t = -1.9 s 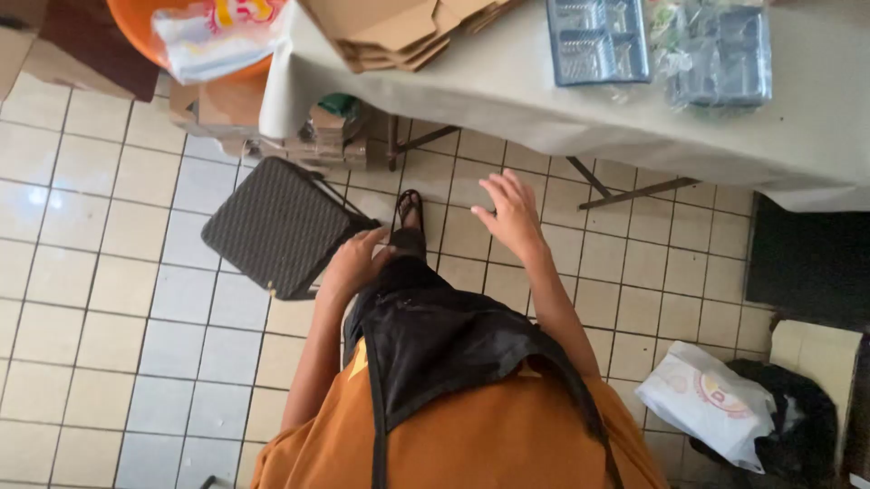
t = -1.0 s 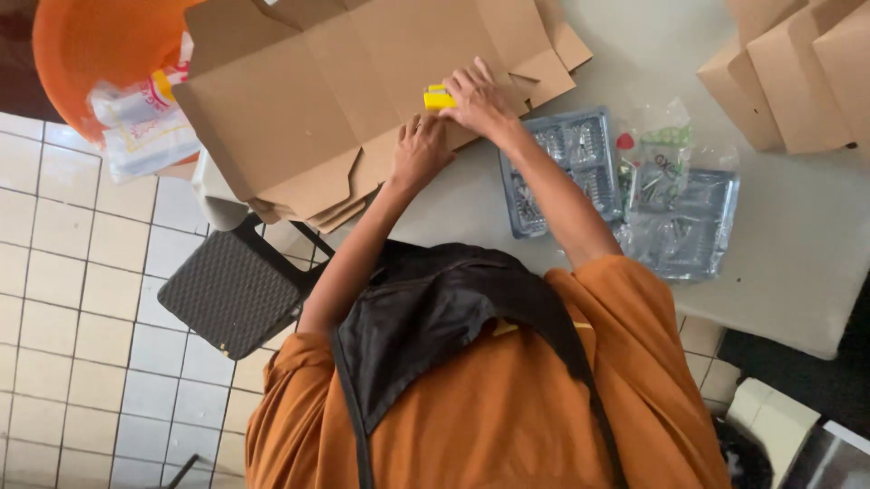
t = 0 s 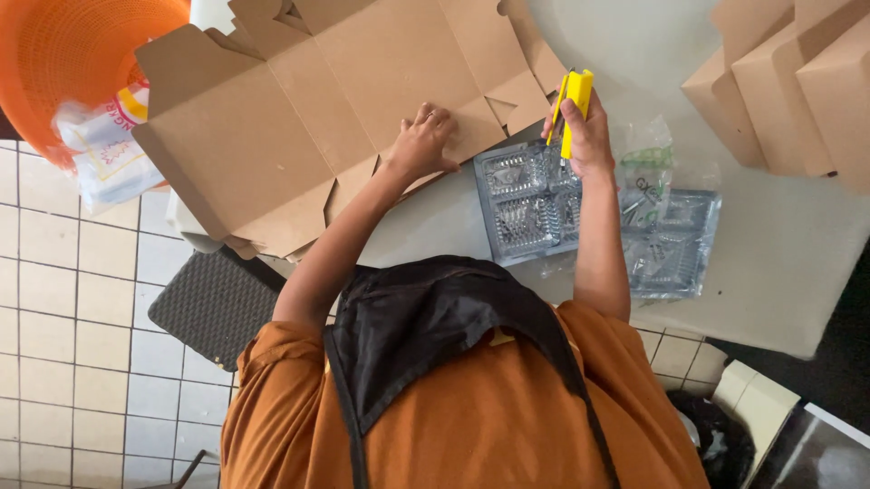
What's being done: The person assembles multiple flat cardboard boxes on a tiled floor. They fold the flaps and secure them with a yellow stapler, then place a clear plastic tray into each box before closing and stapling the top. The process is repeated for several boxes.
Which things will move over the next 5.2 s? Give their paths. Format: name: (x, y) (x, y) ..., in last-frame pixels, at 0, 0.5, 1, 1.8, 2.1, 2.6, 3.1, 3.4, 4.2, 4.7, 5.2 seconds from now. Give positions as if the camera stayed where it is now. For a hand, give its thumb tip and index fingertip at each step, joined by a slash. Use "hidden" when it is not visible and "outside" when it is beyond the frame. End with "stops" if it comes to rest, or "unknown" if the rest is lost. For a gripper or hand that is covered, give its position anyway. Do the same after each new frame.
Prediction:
yellow stapler: (574, 109) (573, 111) (576, 106) (478, 145) (458, 165) (526, 101) (446, 100) (512, 147) (459, 137) (487, 108) (461, 35)
brown cardboard box: (347, 109) (348, 106) (332, 113) (342, 123) (345, 133) (339, 145) (363, 151) (360, 102) (347, 68) (331, 144) (350, 123)
left hand: (454, 172)/(453, 127) (449, 145)/(451, 142) (401, 108)/(401, 114) (423, 140)/(433, 134) (436, 157)/(434, 154) (414, 167)/(435, 125) (423, 166)/(416, 149) (364, 77)/(376, 64) (415, 84)/(415, 58) (446, 100)/(448, 72) (410, 115)/(418, 46)
right hand: (567, 100)/(561, 85) (562, 103)/(560, 89) (543, 116)/(565, 72) (480, 146)/(478, 128) (476, 153)/(463, 139) (554, 82)/(525, 59) (423, 100)/(439, 92) (470, 121)/(495, 111) (451, 101)/(460, 84) (472, 66)/(492, 48) (403, 88)/outside

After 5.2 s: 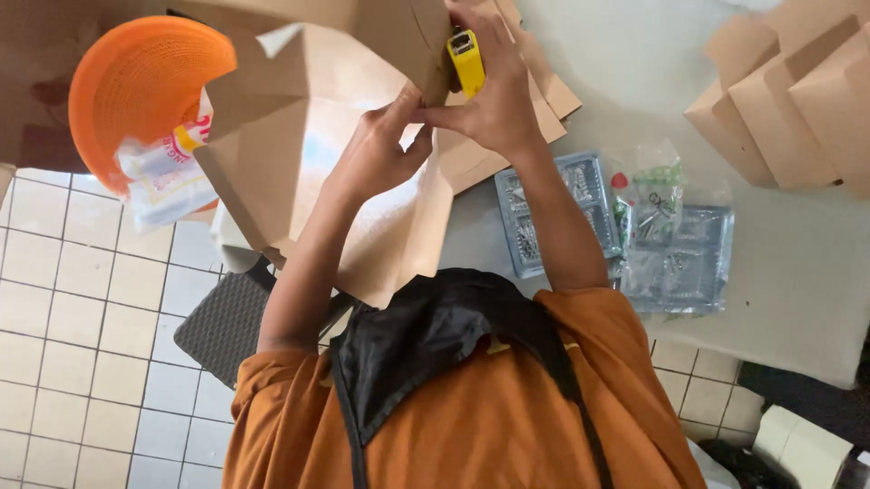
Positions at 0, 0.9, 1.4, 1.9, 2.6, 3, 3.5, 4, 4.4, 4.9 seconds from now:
yellow stapler: (466, 61) (392, 108) hidden hidden (567, 135) (476, 95) (466, 113) (447, 172) (522, 101) (405, 95)
brown cardboard box: (367, 122) (390, 77) (435, 77) (495, 76) (393, 100) (394, 109) (387, 112) (387, 121) (380, 122) (363, 128)
left hand: (421, 134)/(428, 73) (454, 148)/(442, 136) (213, 139)/(188, 103) (418, 174)/(394, 42) (403, 158)/(409, 137) (418, 221)/(442, 186) (404, 145)/(407, 153) (424, 164)/(431, 169) (394, 178)/(393, 137) (402, 174)/(402, 155)
right hand: (415, 109)/(452, 14) (380, 125)/(386, 95) unknown

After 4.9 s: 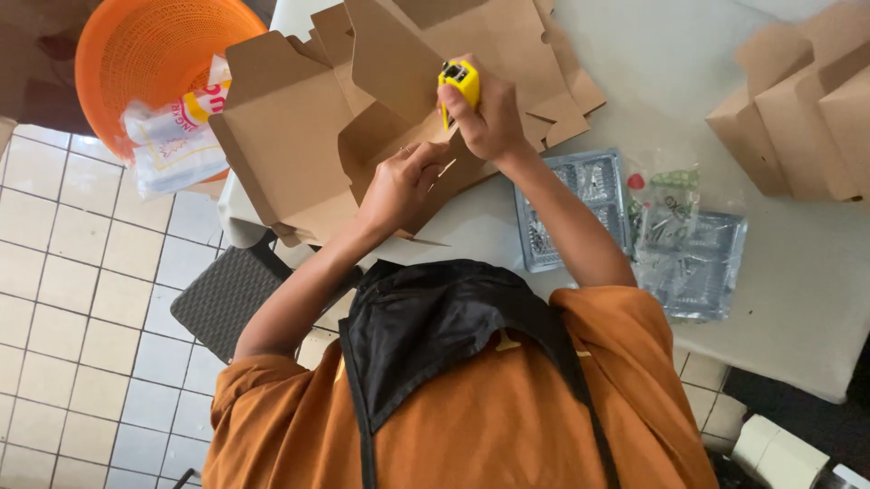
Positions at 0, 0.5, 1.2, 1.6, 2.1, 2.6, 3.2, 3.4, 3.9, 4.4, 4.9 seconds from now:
yellow stapler: (458, 86) (518, 95) (558, 214) (528, 215) (516, 212) (519, 188) (513, 165) (512, 161) (564, 73) (537, 63) (530, 229)
brown cardboard box: (408, 115) (427, 90) (407, 86) (451, 79) (510, 70) (458, 95) (440, 74) (526, 60) (512, 65) (527, 73) (524, 67)
left hand: (439, 166)/(442, 147) (432, 143)/(428, 154) (449, 102)/(445, 68) (445, 106)/(447, 59) (490, 105)/(484, 61) (474, 141)/(466, 95) (489, 169)/(489, 143) (499, 151)/(491, 152) (497, 140)/(494, 139) (498, 154)/(494, 145) (542, 136)/(541, 110)
right hand: (450, 84)/(449, 80) (472, 104)/(492, 89) (533, 169)/(551, 166) (516, 181)/(533, 177) (509, 179)/(524, 178) (520, 159)/(540, 153) (530, 123)/(528, 101) (537, 122)/(508, 122) (556, 77)/(544, 53) (524, 63)/(524, 67) (522, 240)/(541, 229)

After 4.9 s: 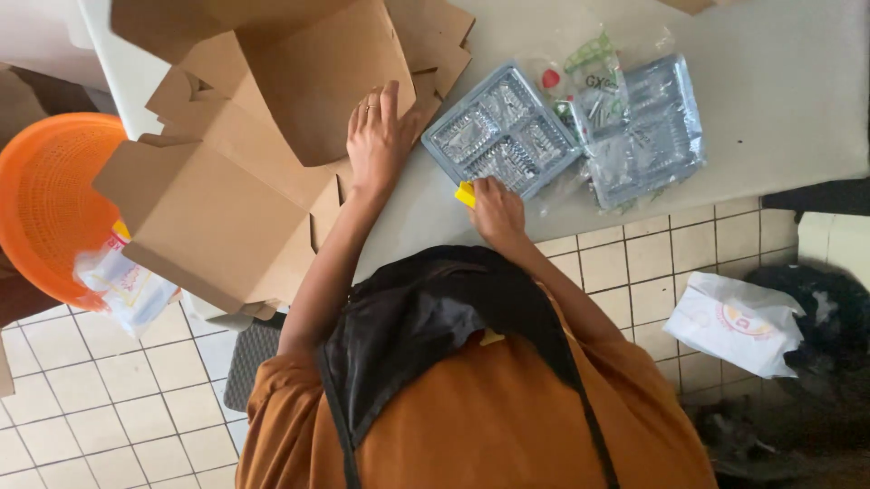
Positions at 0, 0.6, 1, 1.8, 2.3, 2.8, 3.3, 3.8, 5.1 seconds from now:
yellow stapler: (466, 194) (506, 194) (507, 178) (499, 182) (501, 182) (494, 183) (498, 180) (564, 168) (365, 194)
brown cardboard box: (326, 75) (316, 98) stops
clear plastic tray: hidden hidden hidden (501, 142) (503, 142) (503, 142) (504, 141) (486, 153) (352, 84)
left hand: (410, 112)/(390, 91) (460, 203)/(460, 189) (464, 201)/(458, 194) (476, 198)/(475, 205) (476, 197)/(475, 206) (477, 197)/(480, 202) (482, 194)/(482, 198) (483, 227)/(438, 178) (369, 98)/(369, 80)
right hand: (465, 208)/(476, 189) (503, 205)/(509, 184) (490, 199)/(502, 177) (482, 202)/(489, 188) (485, 203)/(491, 187) (490, 198)/(495, 176) (488, 189)/(499, 168) (553, 140)/(557, 127) (364, 200)/(347, 162)

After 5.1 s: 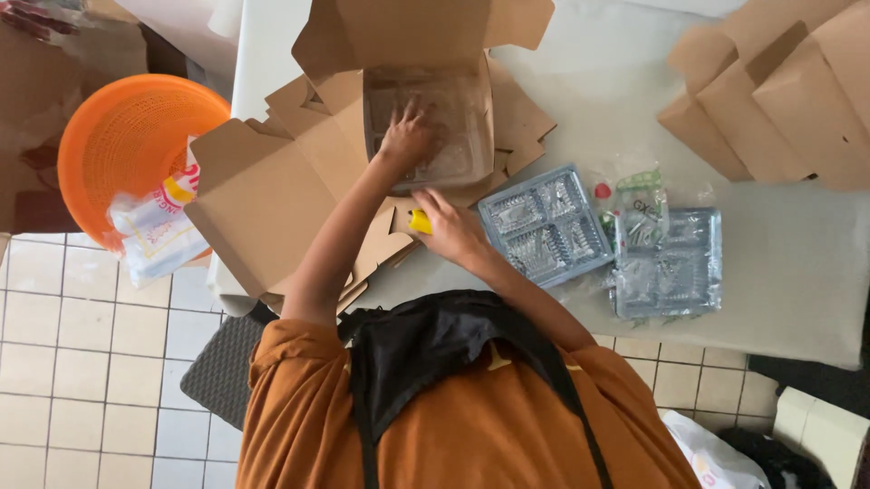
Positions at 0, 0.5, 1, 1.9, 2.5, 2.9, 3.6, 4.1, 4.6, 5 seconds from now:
yellow stapler: (420, 221) (403, 213) (411, 212) (586, 131) (464, 244) (438, 153) (300, 86) (480, 218) (437, 175) (440, 167)
brown cardboard box: (427, 102) (427, 102) (427, 102) (599, 61) (528, 35) stops
brown cardboard box: (299, 183) (299, 183) (299, 183) (299, 183) (366, 167) (313, 176) (344, 165) (328, 163) (342, 143) (344, 129)
stack of flat cardboard blanks: (319, 197) (319, 197) (319, 197) (319, 197) (377, 178) (337, 181) (360, 175) (337, 176) (354, 158) (345, 150)
clear plastic tray: (432, 129) (437, 130) (442, 128) (600, 64) (537, 41) stops
left hand: (440, 145)/(444, 131) (444, 140)/(441, 111) (450, 145)/(455, 130) (196, 185)/(156, 174) (314, 124)/(305, 110) (243, 192)/(242, 184) (429, 219)/(434, 215) (248, 272)/(250, 263) (206, 177)/(203, 177) (226, 158)/(207, 149)
right hand: (416, 226)/(415, 190) (402, 223)/(405, 196) (409, 221)/(411, 195) (565, 134)/(582, 118) (445, 229)/(452, 229) (420, 162)/(427, 161) (315, 88)/(311, 77) (477, 184)/(464, 180) (420, 187)/(438, 161) (420, 179)/(438, 150)

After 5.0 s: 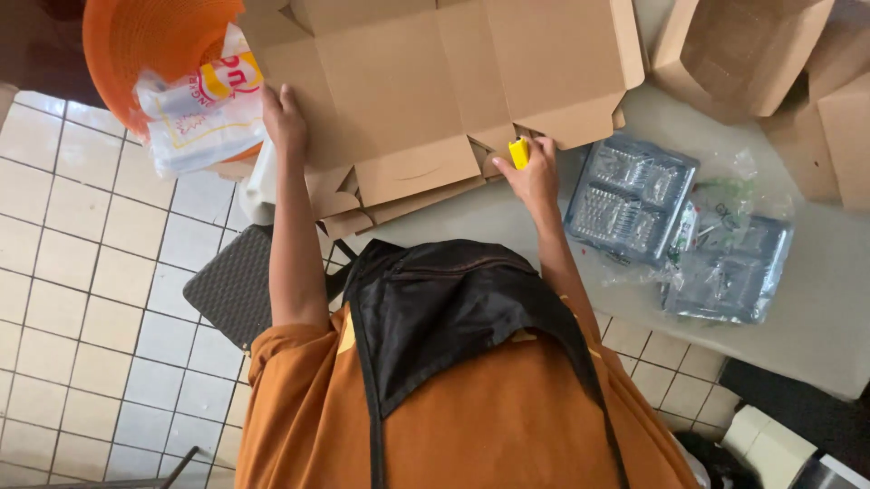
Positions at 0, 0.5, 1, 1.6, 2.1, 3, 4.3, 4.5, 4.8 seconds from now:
yellow stapler: (519, 153) (506, 159) (551, 150) (531, 127) (463, 142) (455, 160) (489, 88) (479, 75) (564, 141)
brown cardboard box: (435, 88) (425, 87) (435, 72) (431, 54) (416, 68) (407, 81) (420, 95) (410, 95) (414, 69)
stack of flat cardboard blanks: (435, 115) (431, 173) stops
left hand: (283, 84)/(264, 68) (439, 192)/(442, 155) (421, 124)/(414, 124) (393, 107)/(396, 111) (427, 132)/(432, 128) (436, 144)/(440, 135) (430, 148)/(451, 129) (444, 144)/(441, 133) (403, 83)/(406, 82)
right hand: (494, 161)/(522, 134) (493, 173)/(503, 137) (522, 164)/(537, 125) (510, 126)/(530, 92) (469, 142)/(464, 121) (466, 158)/(454, 137) (488, 99)/(472, 88) (472, 80)/(468, 87) (495, 132)/(518, 114)

